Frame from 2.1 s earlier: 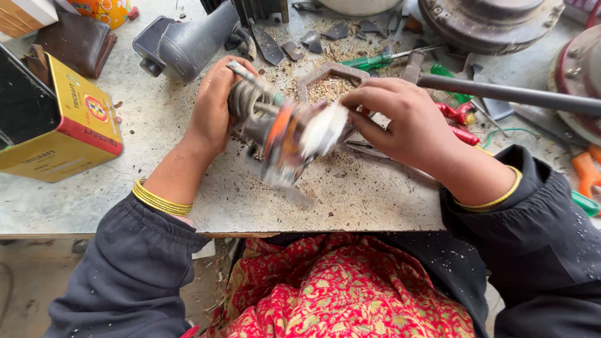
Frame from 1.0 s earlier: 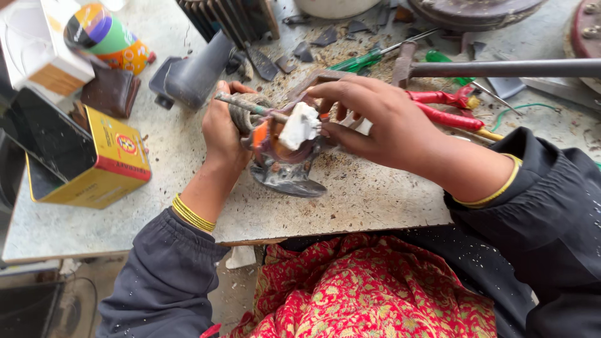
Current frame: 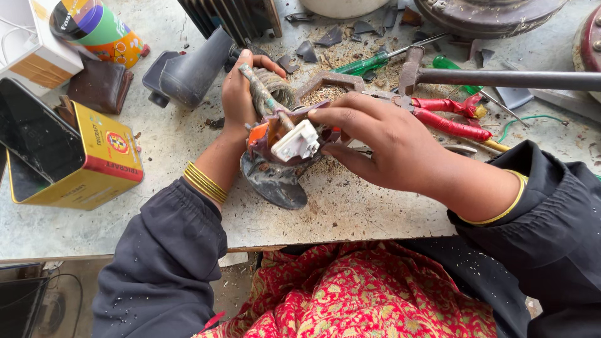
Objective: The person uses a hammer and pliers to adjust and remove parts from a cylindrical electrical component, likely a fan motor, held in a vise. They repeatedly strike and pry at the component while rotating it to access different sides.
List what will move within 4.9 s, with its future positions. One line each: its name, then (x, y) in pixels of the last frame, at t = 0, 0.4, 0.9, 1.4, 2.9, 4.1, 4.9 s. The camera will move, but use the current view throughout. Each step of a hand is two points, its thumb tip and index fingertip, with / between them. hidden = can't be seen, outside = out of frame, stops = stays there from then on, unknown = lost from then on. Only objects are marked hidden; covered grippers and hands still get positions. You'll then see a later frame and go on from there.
fan motor assembly with round black base plate: (277, 141) (289, 122) (308, 100) (304, 104) (307, 129) (323, 104) (309, 96)
red-handled combination pliers: (430, 113) (420, 110) (438, 97) (449, 89) (383, 171) (437, 70) (413, 102)
left hand: (241, 50)/(272, 70) (235, 42)/(273, 65) (249, 32)/(270, 34) (249, 31)/(281, 56) (254, 38)/(279, 65) (248, 33)/(288, 73) (269, 103)/(262, 80)
right hand: (328, 153)/(311, 114) (378, 122)/(375, 90) (454, 99)/(429, 76) (458, 96)/(441, 66) (368, 198)/(372, 135) (438, 98)/(443, 50) (423, 118)/(431, 97)

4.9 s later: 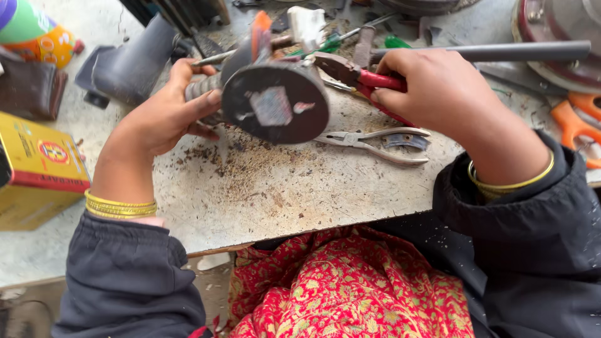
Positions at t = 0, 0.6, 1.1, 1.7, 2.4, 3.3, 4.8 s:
fan motor assembly with round black base plate: (263, 84) (256, 60) (268, 43) outside outside (245, 18) (226, 11)
red-handled combination pliers: (366, 83) (357, 73) (369, 75) (363, 47) (364, 43) (357, 81) (325, 56)
left hand: (217, 96)/(213, 73) (203, 79)/(197, 44) (251, 109)/(223, 50) (237, 71)/(204, 23) (266, 90)/(217, 29) (244, 81)/(204, 21) (221, 45)/(160, 4)
right hand: (377, 97)/(384, 76) (361, 91)/(373, 88) (375, 76)/(373, 84) (382, 59)/(371, 60) (392, 89)/(368, 39) (361, 131)/(338, 94) (335, 96)/(288, 59)

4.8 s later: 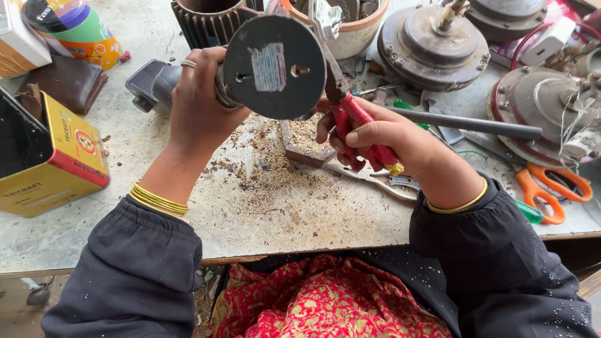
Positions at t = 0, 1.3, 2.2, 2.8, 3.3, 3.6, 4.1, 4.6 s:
fan motor assembly with round black base plate: (272, 70) (261, 72) (253, 72) (274, 86) (280, 86) (278, 95) (258, 94) (265, 92)
red-handled combination pliers: (349, 111) (337, 103) (337, 111) (351, 122) (353, 120) (350, 125) (341, 116) (355, 116)
left hand: (261, 92)/(227, 57) (258, 101)/(238, 73) (252, 115)/(241, 90) (247, 109)/(230, 74) (249, 105)/(230, 74) (250, 102)/(227, 80) (254, 126)/(247, 112) (262, 164)/(267, 136)
right hand: (356, 139)/(319, 109) (336, 141)/(343, 114) (344, 148)/(343, 119) (349, 152)/(330, 120) (354, 129)/(327, 121) (347, 137)/(328, 124) (347, 142)/(342, 114) (361, 141)/(354, 100)

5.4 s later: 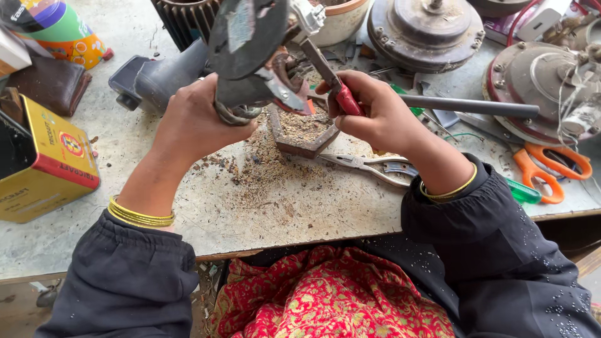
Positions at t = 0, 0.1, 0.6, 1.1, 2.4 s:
fan motor assembly with round black base plate: (258, 56) (268, 57) (281, 80) (290, 86) (281, 81)
red-handled combination pliers: (340, 92) (348, 90) (358, 92) (363, 94) (354, 97)
left hand: (256, 125)/(237, 101) (259, 120)/(240, 94) (268, 144)/(264, 131) (269, 169)/(273, 146) (267, 165)/(266, 141)
right hand: (344, 123)/(326, 95) (344, 121)/(330, 95) (344, 101)/(350, 85) (356, 98)/(352, 75) (346, 104)/(348, 97)

